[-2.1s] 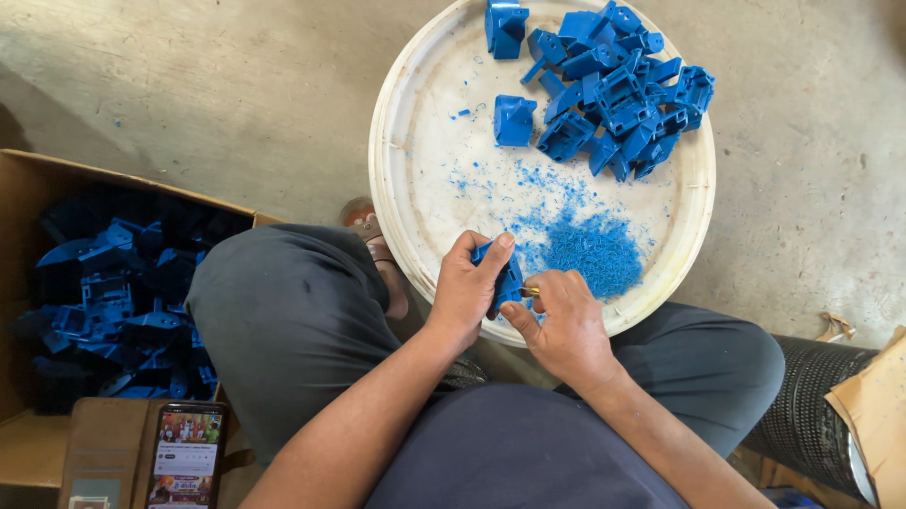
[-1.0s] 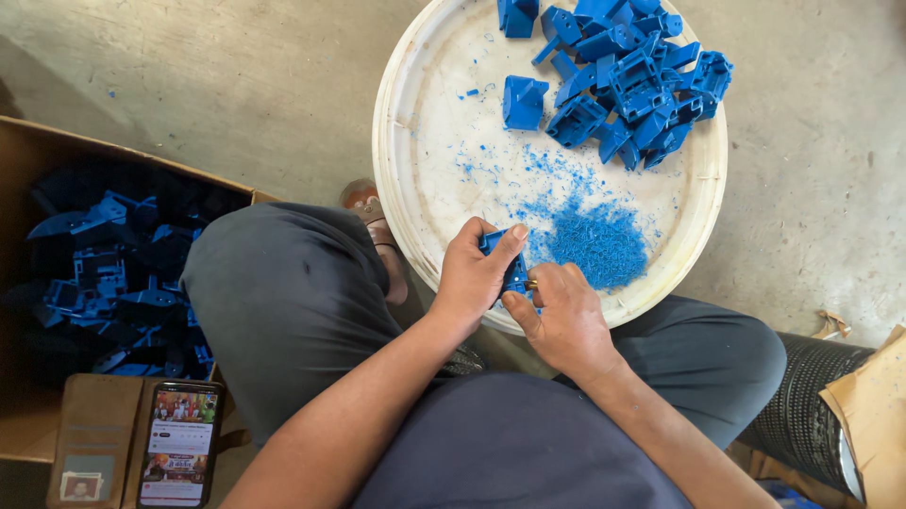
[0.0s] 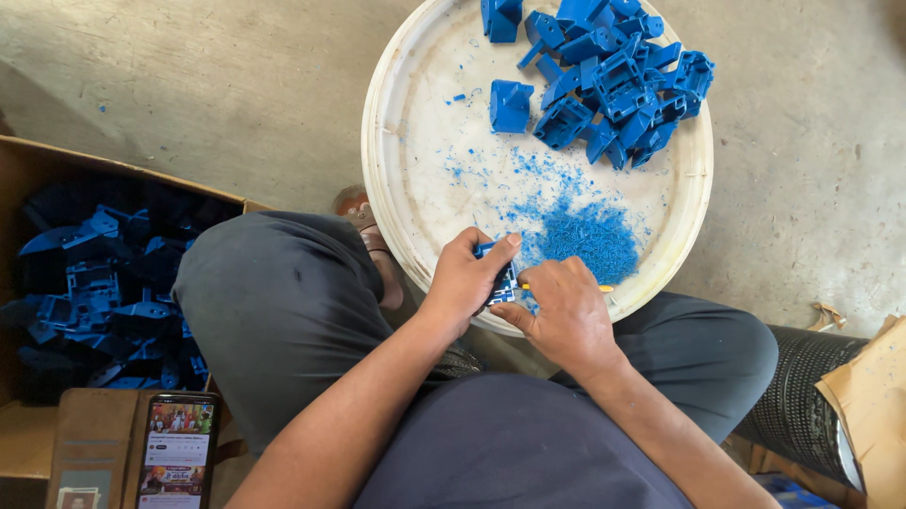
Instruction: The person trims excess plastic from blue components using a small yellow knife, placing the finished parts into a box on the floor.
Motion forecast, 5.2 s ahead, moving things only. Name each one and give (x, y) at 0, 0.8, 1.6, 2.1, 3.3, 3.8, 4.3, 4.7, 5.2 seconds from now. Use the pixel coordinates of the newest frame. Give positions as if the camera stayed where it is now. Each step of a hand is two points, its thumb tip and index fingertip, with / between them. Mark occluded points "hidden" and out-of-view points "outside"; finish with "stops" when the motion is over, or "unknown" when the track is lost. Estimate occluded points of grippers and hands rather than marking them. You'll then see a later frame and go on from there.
blue plastic component: (500, 276) (502, 277) (494, 269) (486, 283) (485, 290) (485, 294) (478, 316) (520, 320) (524, 259)
small yellow utility knife: (555, 288) (526, 294) (536, 289) hidden (508, 290) (517, 290) (525, 296) (523, 295) (552, 291)
left hand: (515, 238)/(504, 254) (520, 243)/(505, 258) (502, 243)/(497, 241) (485, 234)/(490, 237) (499, 244)/(496, 244) (495, 246)/(492, 245) (489, 256)/(487, 252) (547, 271)/(518, 232) (517, 260)/(514, 273)
right hand: (491, 313)/(523, 287) (488, 319)/(528, 302) (509, 294)/(522, 286) (523, 277)/(506, 271) (467, 329)/(506, 296) (472, 331)/(504, 289) (510, 305)/(507, 298) (504, 321)/(513, 304) (540, 258)/(533, 261)

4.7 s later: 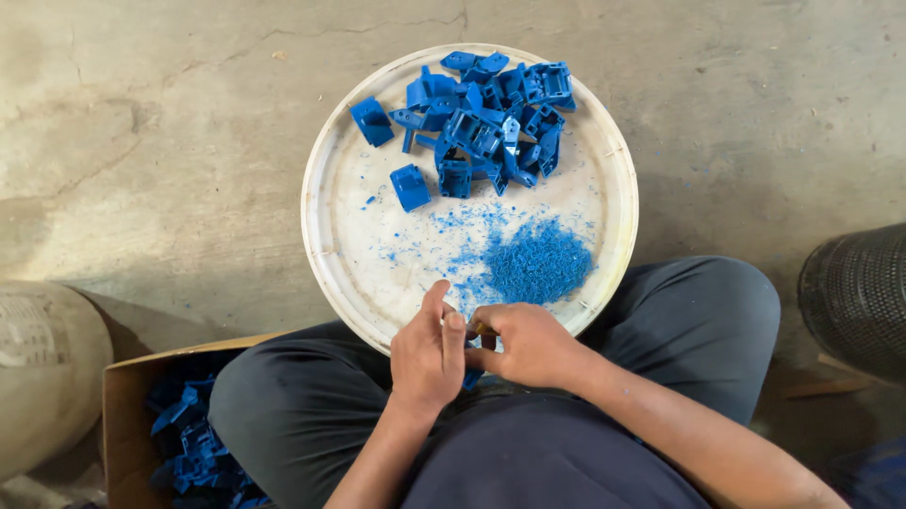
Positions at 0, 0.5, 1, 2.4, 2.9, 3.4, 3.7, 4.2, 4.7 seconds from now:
blue plastic component: (474, 353) (474, 296) (424, 284) (446, 297) (443, 295) (436, 294) (440, 296) (432, 298) (441, 302)
small yellow utility knife: (483, 328) (513, 313) (494, 351) (477, 311) (478, 316) (488, 310) (473, 328) (476, 317) (467, 335)
left hand: (457, 310)/(445, 281) (457, 302)/(482, 308) (406, 262)/(415, 263) (429, 281)/(425, 285) (425, 279)/(421, 284) (419, 279)/(413, 281) (428, 280)/(420, 268) (421, 272)/(417, 281) (432, 279)/(425, 284)
right hand: (466, 358)/(481, 338) (486, 290)/(484, 294) (485, 336)/(461, 335) (492, 334)/(480, 309) (491, 339)/(478, 308) (502, 333)/(493, 303) (485, 348)/(473, 317) (489, 338)/(483, 310) (478, 352)/(468, 340)

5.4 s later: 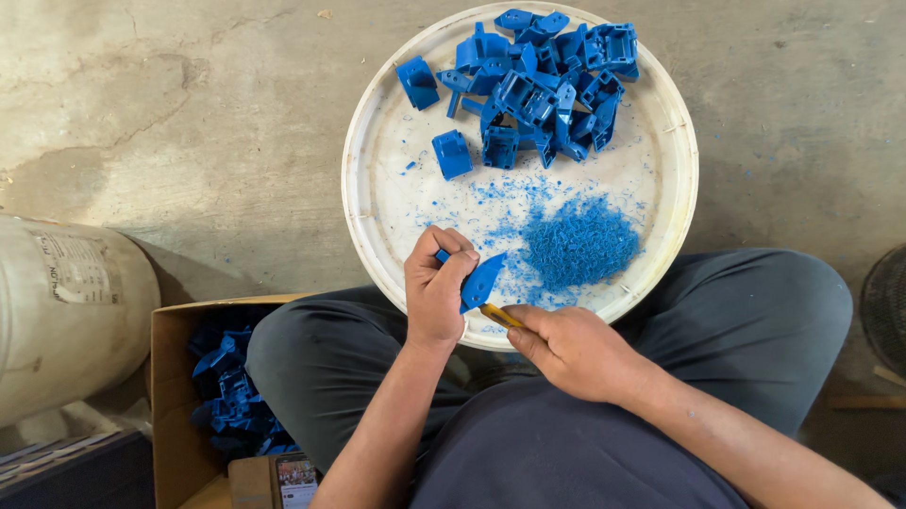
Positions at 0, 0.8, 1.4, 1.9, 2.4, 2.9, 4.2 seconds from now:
blue plastic component: (478, 280) (474, 277) (468, 272) (475, 279) (484, 267) (475, 290) (448, 299)
small yellow utility knife: (501, 317) (510, 301) (506, 299) (510, 302) (519, 300) (506, 267) (477, 313)
left hand: (470, 257)/(459, 264) (460, 254)/(453, 257) (452, 251)/(447, 253) (456, 258)/(450, 259) (481, 267)/(473, 262) (454, 282)/(468, 266) (463, 334)/(469, 292)
right hand: (512, 333)/(502, 313) (521, 322)/(510, 290) (517, 325)/(508, 290) (521, 317)/(517, 296) (525, 320)/(524, 298) (501, 295)/(506, 300) (489, 323)/(486, 298)

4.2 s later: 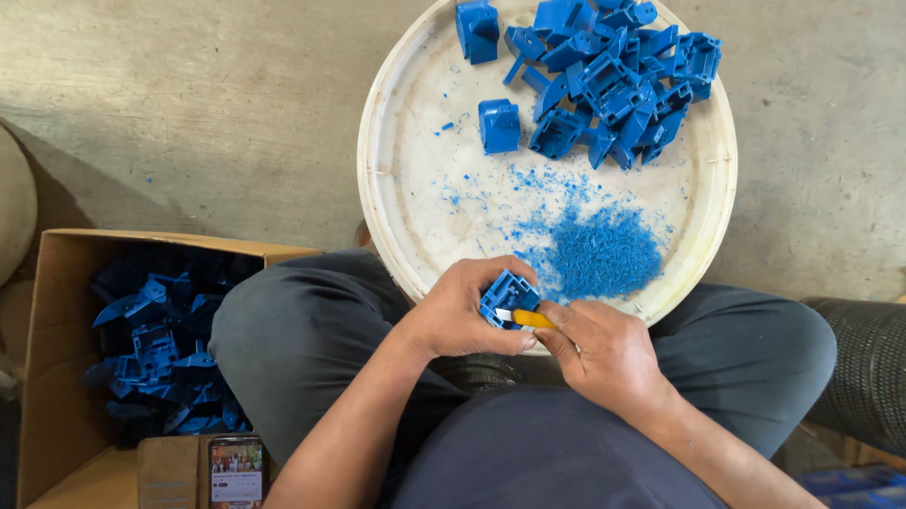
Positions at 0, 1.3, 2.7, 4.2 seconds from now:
small yellow utility knife: (528, 318) (530, 296) (540, 312) (539, 307)
left hand: (529, 345)/(532, 296) (557, 320)/(523, 277) (537, 337)/(526, 285) (530, 319)/(535, 286)

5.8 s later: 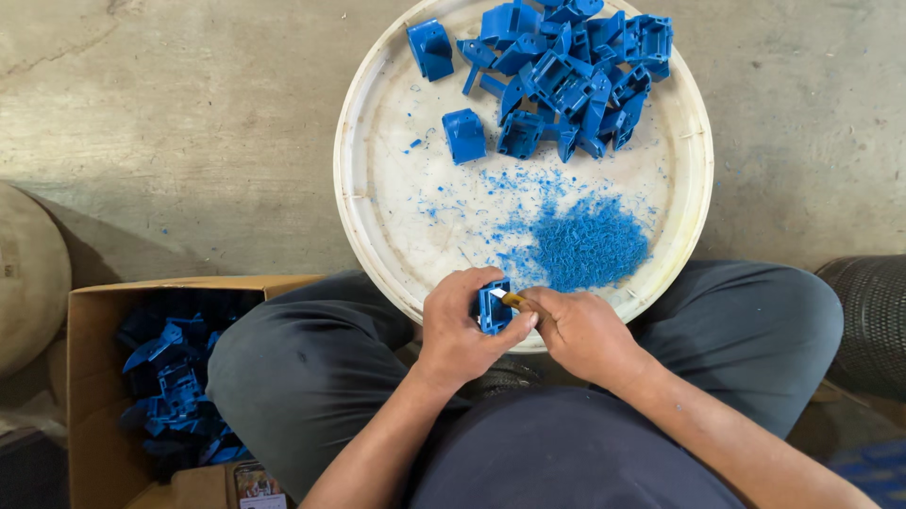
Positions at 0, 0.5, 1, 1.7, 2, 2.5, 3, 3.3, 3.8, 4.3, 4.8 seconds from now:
small yellow utility knife: (512, 300) (514, 292) (518, 292) (515, 303) (515, 302) (514, 305) (514, 314) (517, 317) (515, 320) (511, 318) (513, 313)
left hand: (530, 316)/(498, 277) (523, 308)/(497, 278) (523, 316)/(497, 283) (521, 322)/(503, 283) (520, 322)/(502, 283) (514, 321)/(498, 279) (510, 332)/(503, 288) (509, 336)/(504, 289) (513, 344)/(509, 295) (515, 333)/(502, 288) (516, 337)/(502, 290)
right hand: (534, 311)/(522, 304) (528, 308)/(517, 302) (530, 303)/(522, 287) (527, 316)/(518, 284) (526, 316)/(518, 285) (526, 313)/(522, 304) (526, 318)/(516, 307) (527, 326)/(523, 306) (518, 332)/(522, 311) (523, 332)/(520, 309) (524, 321)/(518, 305)

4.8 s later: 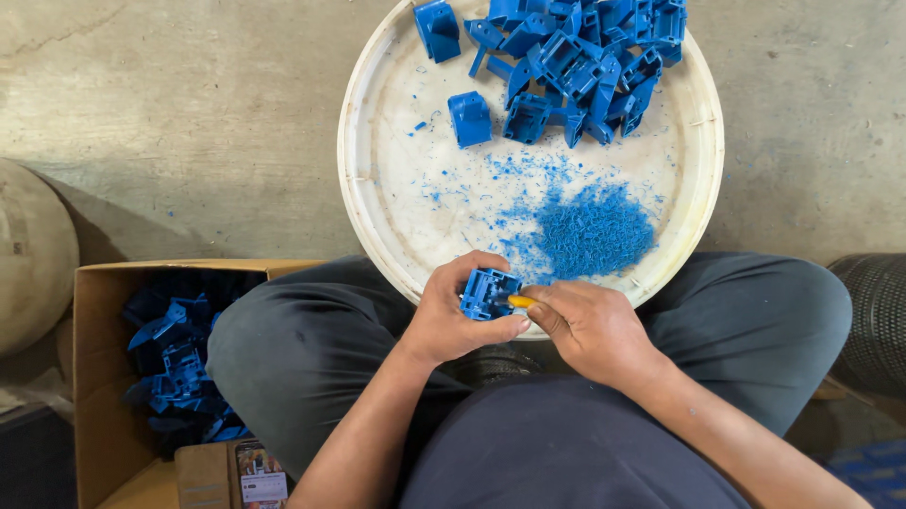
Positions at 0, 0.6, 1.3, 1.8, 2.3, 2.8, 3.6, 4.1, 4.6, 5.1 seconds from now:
right hand: (530, 310)/(524, 294) (526, 319)/(525, 308) (523, 318)/(526, 300) (521, 324)/(526, 300) (527, 323)/(528, 299) (523, 320)/(523, 298) (525, 309)/(522, 313) (530, 305)/(525, 306) stops

